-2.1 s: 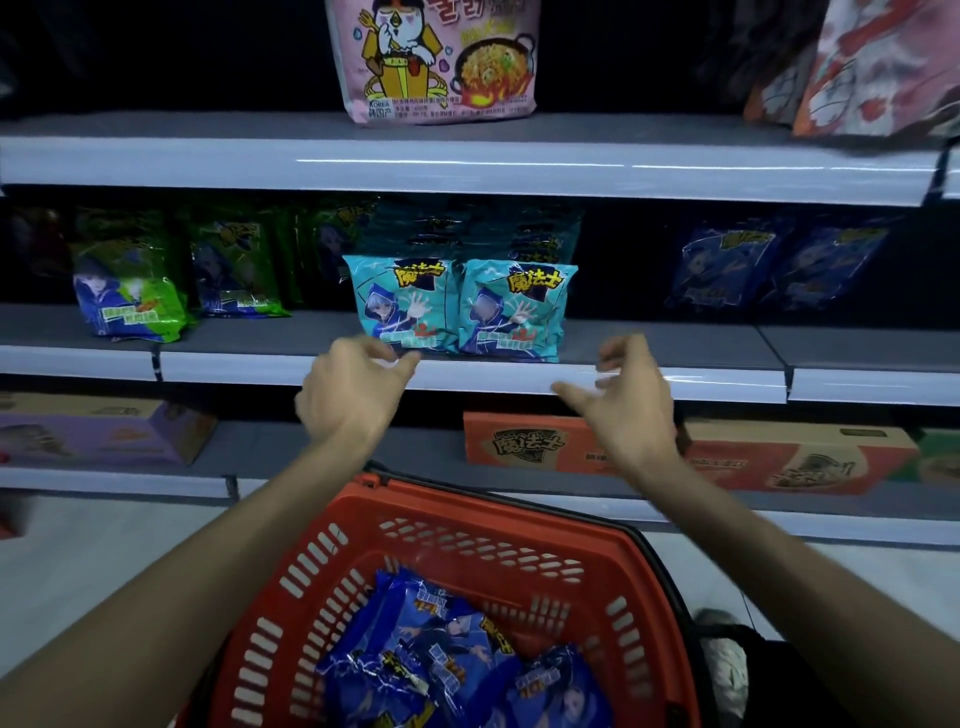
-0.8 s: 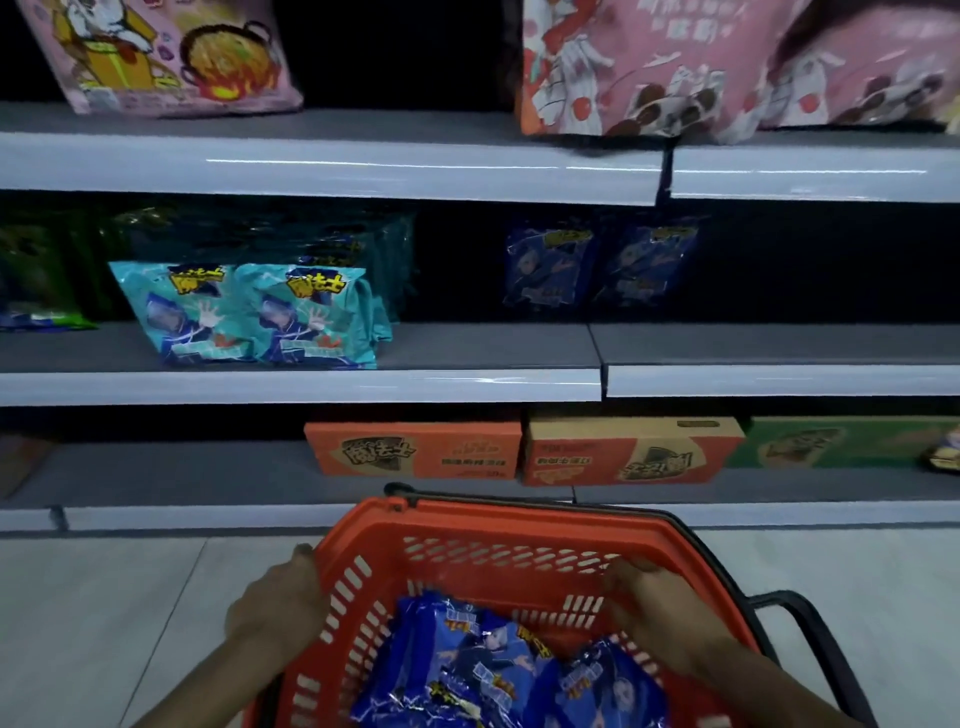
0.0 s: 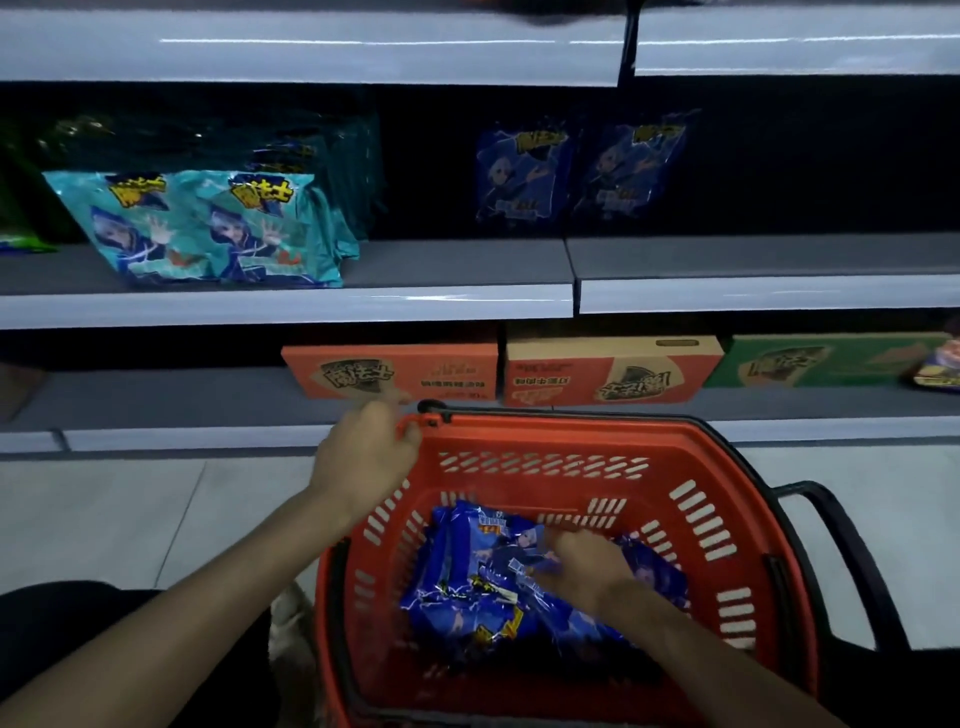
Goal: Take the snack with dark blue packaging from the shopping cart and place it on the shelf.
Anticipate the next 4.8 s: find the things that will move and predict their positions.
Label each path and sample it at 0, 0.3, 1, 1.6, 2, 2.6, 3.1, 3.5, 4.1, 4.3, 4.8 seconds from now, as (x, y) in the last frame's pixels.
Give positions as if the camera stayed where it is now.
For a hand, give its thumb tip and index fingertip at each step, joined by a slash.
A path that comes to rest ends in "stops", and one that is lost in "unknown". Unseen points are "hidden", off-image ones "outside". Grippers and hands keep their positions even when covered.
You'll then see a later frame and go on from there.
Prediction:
red shopping basket: (562, 578) (579, 582) (531, 510) stops
dark blue snack packet: (533, 567) (513, 562) (543, 549) (575, 441) (594, 402) (621, 441) (606, 441) (615, 409) (561, 301) (548, 255) (539, 210)
left hand: (414, 419)/(414, 405) (440, 439)/(445, 420) (486, 470)/(491, 484) (571, 443)/(569, 446) (574, 423)/(565, 389) (577, 370)/(585, 367) (546, 355)/(562, 337) (587, 384)/(576, 361) (532, 289)/(493, 292) (516, 269)/(496, 257) (518, 237)/(500, 197)
right hand: (534, 569)/(543, 550) (526, 606)/(518, 534) (585, 552)/(579, 554) (615, 517)/(591, 482) (652, 427)/(684, 366) (642, 441)/(634, 406) (627, 448)/(621, 408) (637, 418)/(636, 386) (567, 296)/(597, 291) (559, 257)/(589, 250) (541, 224)/(569, 207)

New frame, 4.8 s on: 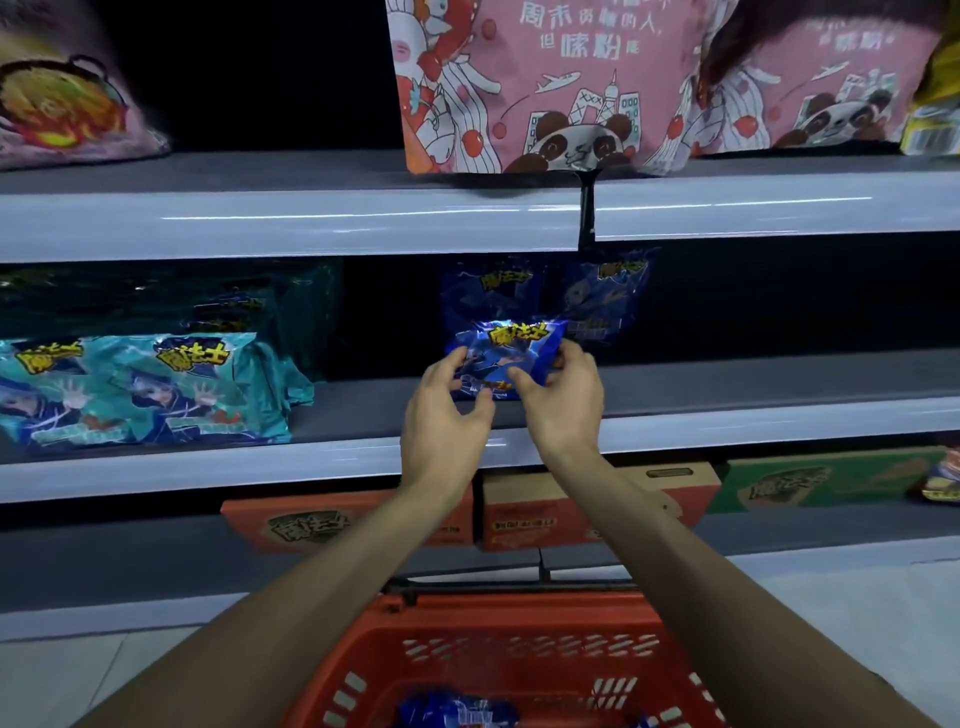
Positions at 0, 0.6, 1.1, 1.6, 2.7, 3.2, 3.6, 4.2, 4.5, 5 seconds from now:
dark blue snack packet: (507, 359) (507, 345) (491, 326) stops
dark blue snack packet: (473, 713) (473, 713) (473, 713) (473, 713) (473, 713) (473, 713) (473, 713) (473, 713) (473, 713) outside
left hand: (485, 386)/(464, 342) (474, 411)/(466, 357) (468, 418)/(472, 378) (465, 409)/(466, 367) (480, 430)/(479, 373) (458, 548)/(461, 458) (499, 609)/(489, 504) (467, 561)/(448, 475) (445, 560)/(428, 486) (452, 591)/(447, 533)
right hand: (511, 366)/(540, 347) (500, 429)/(494, 397) (474, 421)/(487, 381) (479, 401)/(486, 370) (493, 399)/(497, 354) (486, 396)/(491, 363) (590, 529)/(580, 503) outside outside outside

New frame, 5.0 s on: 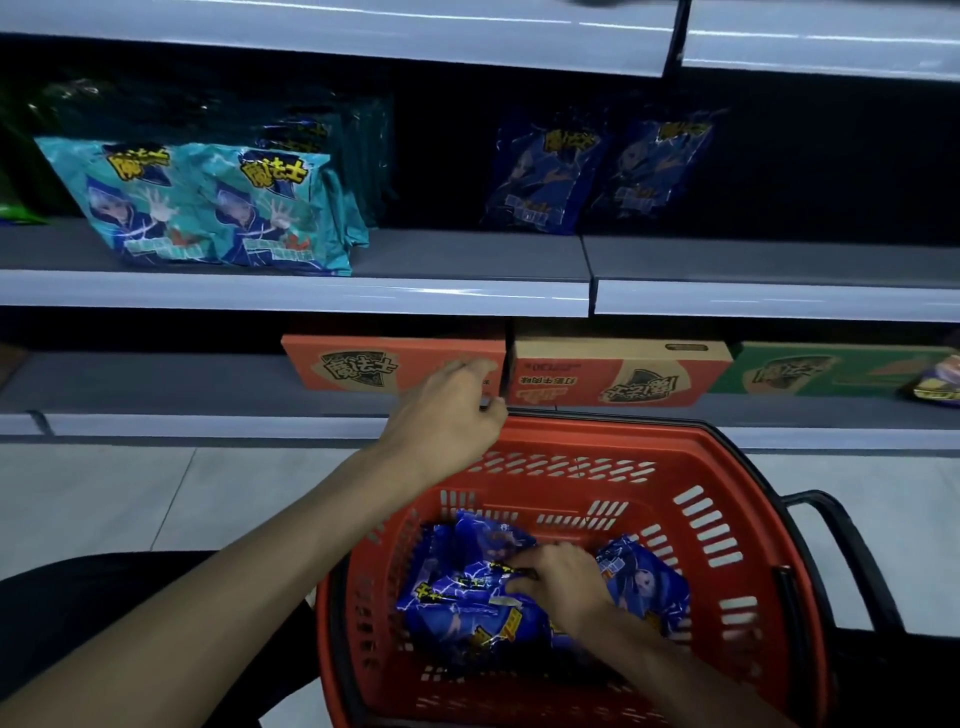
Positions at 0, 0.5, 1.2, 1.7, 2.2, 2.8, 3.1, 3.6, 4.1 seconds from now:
dark blue snack packet: (492, 558) (502, 568) (561, 486) (573, 410) (575, 382) (596, 412) (606, 422) (640, 430) (606, 376)
left hand: (503, 391)/(497, 353) (517, 409)/(517, 385) (537, 415)/(536, 392) (535, 345)/(546, 421) (577, 394)/(573, 379) (615, 451)/(617, 414) (639, 458)/(628, 421) (712, 484)/(683, 433) (731, 453)/(678, 407)
right hand: (506, 578)/(502, 560) (520, 587)/(520, 583) (595, 484)/(583, 486) (654, 480)/(632, 452) (708, 442)/(712, 392) (781, 359)/(747, 343) (804, 388)/(793, 364) (860, 365)/(836, 395) (804, 386)/(768, 372)

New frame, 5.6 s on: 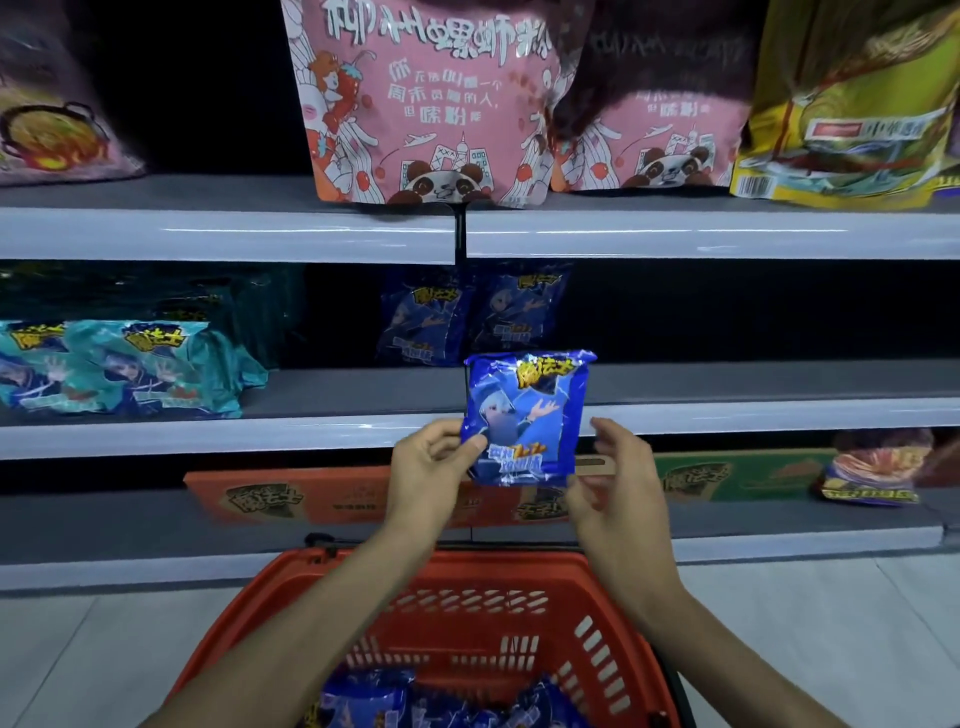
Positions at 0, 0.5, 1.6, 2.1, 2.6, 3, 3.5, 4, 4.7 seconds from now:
dark blue snack packet: (523, 419) (517, 350) (511, 329) stops
dark blue snack packet: (360, 702) (360, 702) (360, 702) (360, 702) (360, 702) (360, 702) (360, 702) (360, 702) (371, 727)
left hand: (481, 441)/(481, 439) (478, 364)/(484, 363) (448, 409)/(452, 395) (437, 406)/(435, 400) (459, 397)/(444, 365) (458, 421)/(446, 389) (455, 468)/(447, 424) (439, 518)/(425, 459) (384, 518)/(375, 473)
right hand: (573, 477)/(589, 421) (504, 439)/(509, 401) (481, 395)/(505, 372) (480, 396)/(504, 373) (483, 390)/(505, 360) (487, 376)/(501, 353) (483, 430)/(492, 387) (494, 632)/(507, 622) (385, 708)/(410, 706)

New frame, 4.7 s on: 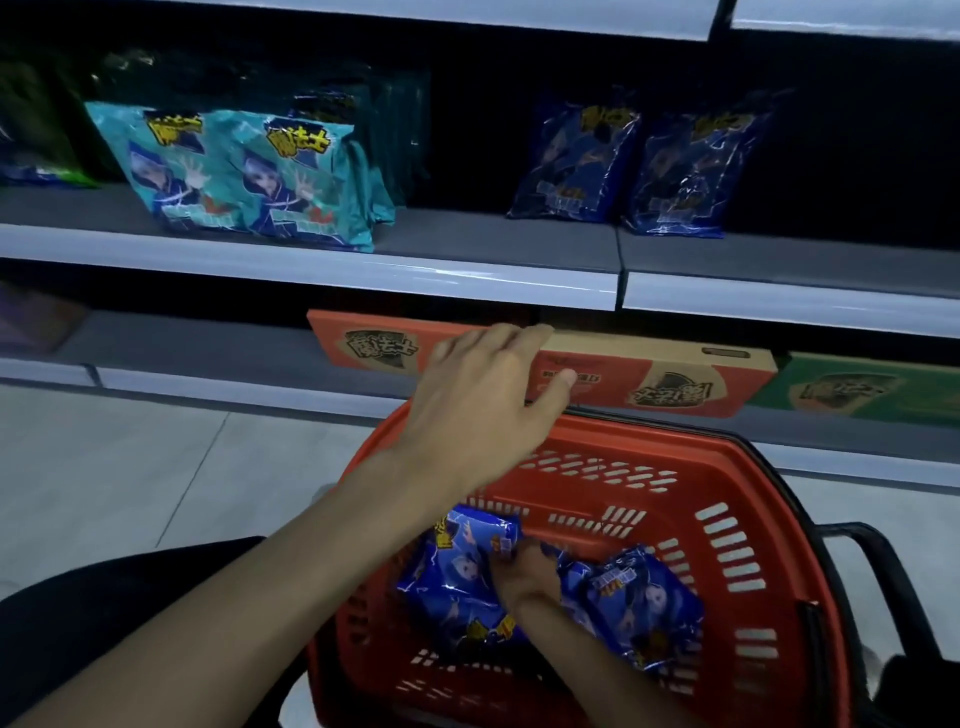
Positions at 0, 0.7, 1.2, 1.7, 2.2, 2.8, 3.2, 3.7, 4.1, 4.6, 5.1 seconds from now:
dark blue snack packet: (468, 555) (464, 557) (553, 488) (626, 375) (636, 361) (652, 374) (670, 376) (654, 368) (607, 306) (580, 194) (582, 185)
left hand: (567, 367)/(545, 320) (554, 343)/(540, 312) (549, 347)/(545, 345) (634, 366)/(604, 352) (644, 399)/(630, 361) (645, 391)/(638, 360) (652, 363)/(661, 359) (615, 373)/(612, 360) (578, 306)/(571, 301) (547, 197)/(532, 189) (531, 204)/(538, 193)
right hand: (496, 544)/(514, 546) (501, 573)/(502, 577) (611, 547)/(618, 521) (689, 448)/(669, 420) (697, 456)/(677, 422) (766, 410)/(739, 382) (756, 420)/(742, 400) (731, 396)/(727, 378) (653, 319)/(664, 326) (619, 240)/(646, 193) (604, 249)/(608, 205)

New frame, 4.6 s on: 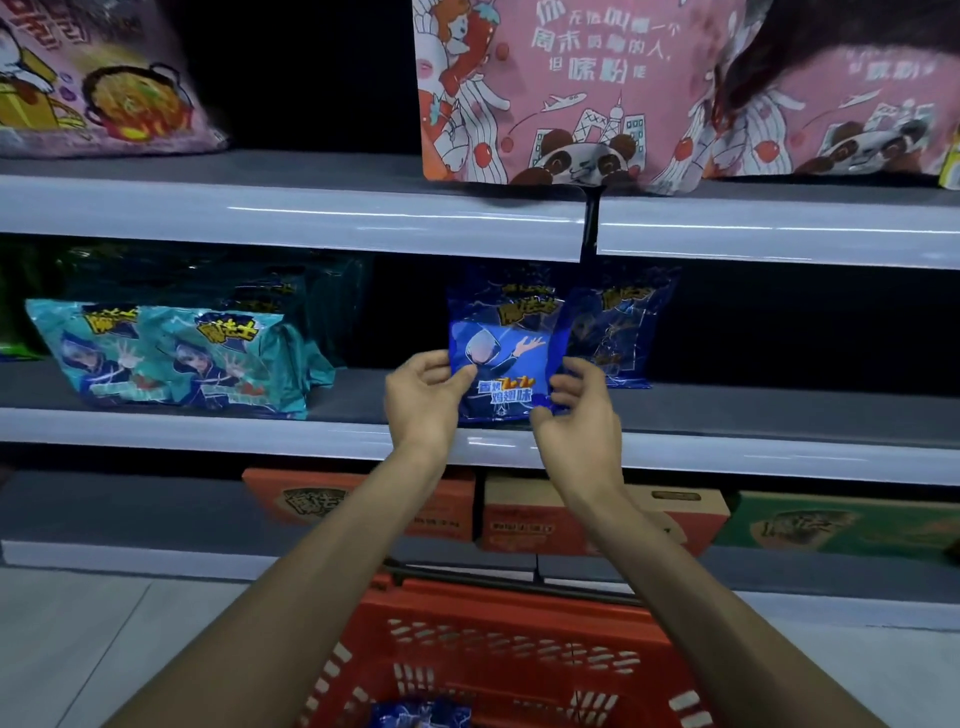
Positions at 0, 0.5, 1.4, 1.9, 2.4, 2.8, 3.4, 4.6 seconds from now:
left hand: (471, 367)/(458, 359) (462, 367)/(467, 358) (496, 418)/(485, 386) (490, 454)/(497, 434) (484, 543)/(496, 514) (492, 557)/(504, 528) (492, 570)/(508, 545) outside/(596, 682)
right hand: (541, 408)/(563, 362) (532, 411)/(534, 367) (516, 427)/(525, 383) (548, 478)/(560, 444) (587, 699)/(585, 662) outside outside (693, 715)/(672, 657)

